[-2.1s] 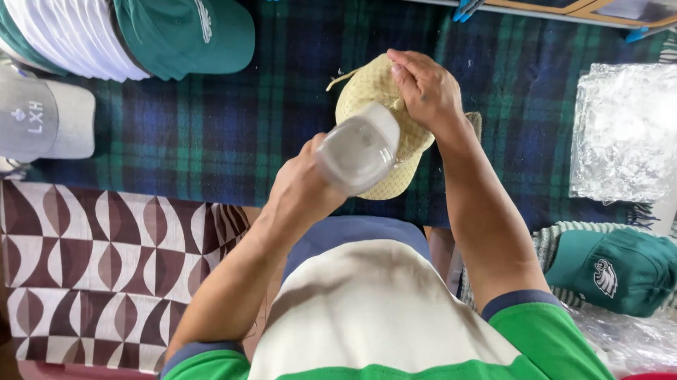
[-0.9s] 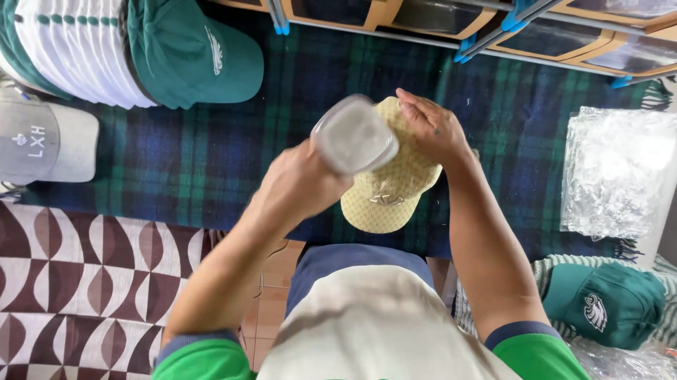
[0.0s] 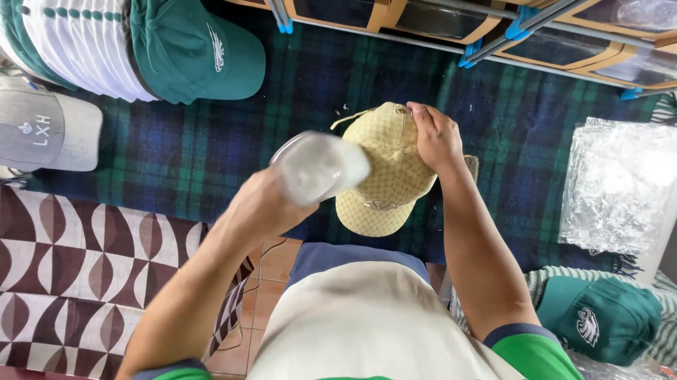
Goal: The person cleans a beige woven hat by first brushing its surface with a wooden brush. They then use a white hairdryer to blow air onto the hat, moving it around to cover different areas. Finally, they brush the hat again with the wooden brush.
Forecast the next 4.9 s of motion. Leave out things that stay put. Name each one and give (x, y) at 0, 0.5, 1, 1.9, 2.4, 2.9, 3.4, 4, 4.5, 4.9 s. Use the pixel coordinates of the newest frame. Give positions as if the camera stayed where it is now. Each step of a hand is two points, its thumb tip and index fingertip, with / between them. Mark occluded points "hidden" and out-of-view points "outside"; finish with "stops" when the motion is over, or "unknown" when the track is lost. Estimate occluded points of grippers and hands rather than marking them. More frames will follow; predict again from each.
white handheld hairdryer: (320, 168) (300, 151) (394, 99) (303, 205) (345, 200) (397, 216) (439, 233) (406, 206) (405, 204) (392, 194)
left hand: (326, 197)/(300, 173) (303, 171)/(297, 169) (381, 146)/(347, 112) (318, 237)/(306, 216) (335, 234)/(325, 191) (409, 269)/(416, 221) (388, 112)/(395, 114) (387, 105)/(389, 109) stops
right hand: (417, 104)/(408, 106) (421, 104)/(410, 109) (429, 119)/(423, 124) (402, 122)/(397, 107) (407, 116)/(404, 101) (406, 241)/(396, 226) (446, 267)/(451, 263) (416, 251)/(433, 213) (418, 249)/(428, 206) (406, 234)/(419, 200)

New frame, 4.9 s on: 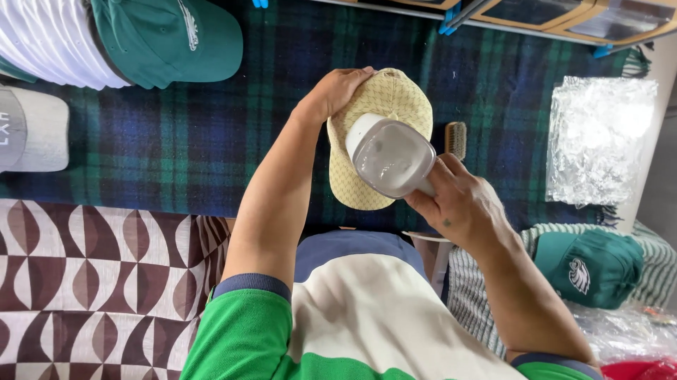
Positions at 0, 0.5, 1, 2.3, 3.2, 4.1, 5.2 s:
white handheld hairdryer: (388, 155) (409, 169) (459, 128) (457, 71) (458, 149) (431, 206) (294, 178)
left hand: (372, 67)/(373, 74) (372, 65)/(372, 75) (372, 65)/(375, 74) (396, 69)/(388, 80) (374, 79)/(378, 68) (332, 179)/(339, 175) (314, 182)/(335, 180)
right hand: (406, 194)/(416, 159) (429, 207)/(437, 177) (467, 174)/(466, 170) (459, 118)/(466, 93) (461, 172)/(448, 171) (433, 230)/(434, 248) (312, 204)/(327, 176)

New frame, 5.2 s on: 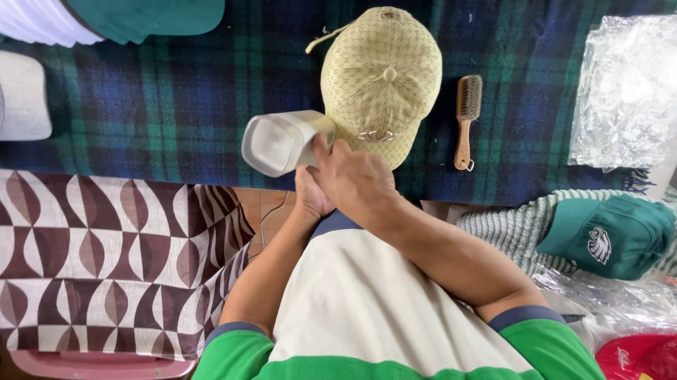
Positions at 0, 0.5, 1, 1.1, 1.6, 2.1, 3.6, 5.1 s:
white handheld hairdryer: (287, 140) (400, 182) (449, 160) (450, 159) (357, 172) (335, 163) (433, 171) (471, 164)
left hand: (313, 146)/(336, 144) (329, 142)/(338, 140) (329, 143)/(338, 141) (329, 143)/(338, 141) (304, 145)/(334, 142) (291, 144)/(338, 137) (424, 11)/(409, 8) outside
right hand: (307, 170)/(323, 138) (428, 207)/(432, 177) (460, 185)/(483, 177) (459, 181)/(481, 176) (379, 209)/(393, 178) (356, 194)/(380, 175) (406, 192)/(397, 190) (455, 202)/(478, 176)

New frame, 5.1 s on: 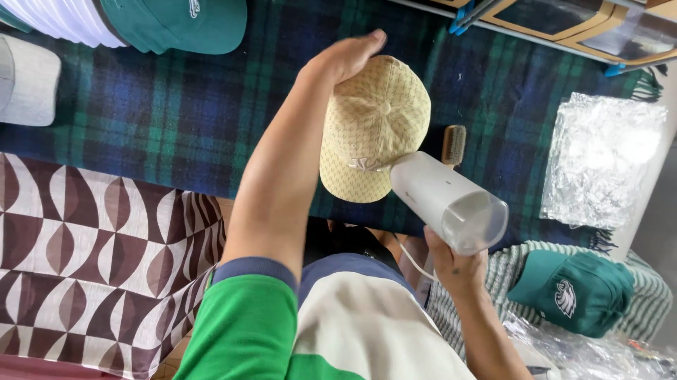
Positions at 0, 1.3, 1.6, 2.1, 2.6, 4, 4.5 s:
white handheld hairdryer: (446, 202) (350, 172) (312, 191) (293, 170) (278, 91) (273, 104) (383, 41)
left hand: (383, 30)/(374, 47) (340, 212)/(330, 172) (331, 209)/(335, 219) (315, 192)/(314, 190) (279, 122)/(279, 125) (280, 132)/(270, 148) (364, 88)/(331, 53)
right hand: (429, 235)/(451, 213) (380, 71)/(373, 56) (381, 74)/(375, 58) (380, 75)/(374, 57) (380, 70)/(374, 56) (418, 74)/(412, 54) (417, 96)/(416, 78)

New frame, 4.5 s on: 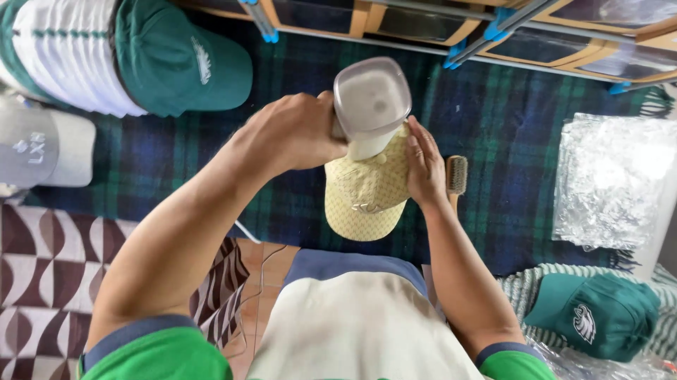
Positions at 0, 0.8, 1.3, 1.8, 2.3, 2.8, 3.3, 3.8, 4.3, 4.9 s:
white handheld hairdryer: (371, 107) (373, 102) (284, 92) (401, 86) (353, 112) (285, 170) (346, 62) (260, 139) (478, 189) (443, 121)
left hand: (356, 153)/(326, 118) (360, 150)/(333, 118) (281, 128)/(265, 123) (374, 127)/(351, 103) (345, 157)/(315, 132) (293, 191)/(291, 192) (328, 91)/(326, 83) (285, 166)/(281, 171) (380, 140)/(382, 122) (401, 114)/(394, 115)
right hand: (413, 139)/(411, 121) (420, 136)/(417, 119) (408, 123)/(403, 112) (412, 123)/(403, 114) (405, 122)/(398, 113) (409, 116)/(402, 108) (407, 120)/(399, 113) (384, 177)/(384, 177) (463, 241)/(467, 229) (441, 166)/(455, 148)

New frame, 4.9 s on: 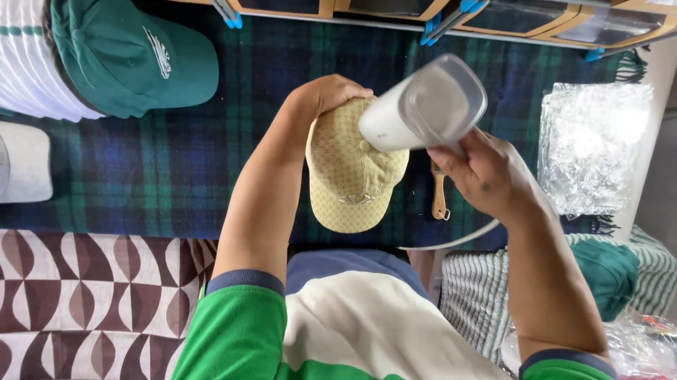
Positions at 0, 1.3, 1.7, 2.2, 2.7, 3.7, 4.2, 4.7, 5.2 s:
white handheld hairdryer: (423, 106) (449, 144) (455, 201) (412, 211) (354, 193) (406, 223) (192, 154) (213, 155) (211, 160)
left hand: (380, 101)/(373, 103) (316, 201)/(314, 191) (317, 198)/(315, 192) (319, 197)/(319, 194) (321, 200)/(320, 197) (366, 281)/(359, 239) (217, 197)/(199, 185) (228, 190)/(206, 180) (320, 206)/(322, 200)
right hand: (425, 153)/(437, 133) (475, 170)/(459, 170) (464, 227)/(434, 234) (411, 248)/(420, 242) (368, 236)/(384, 224) (401, 257)/(386, 247) (320, 247)/(312, 236) (432, 189)/(451, 179) (425, 202)/(437, 185)

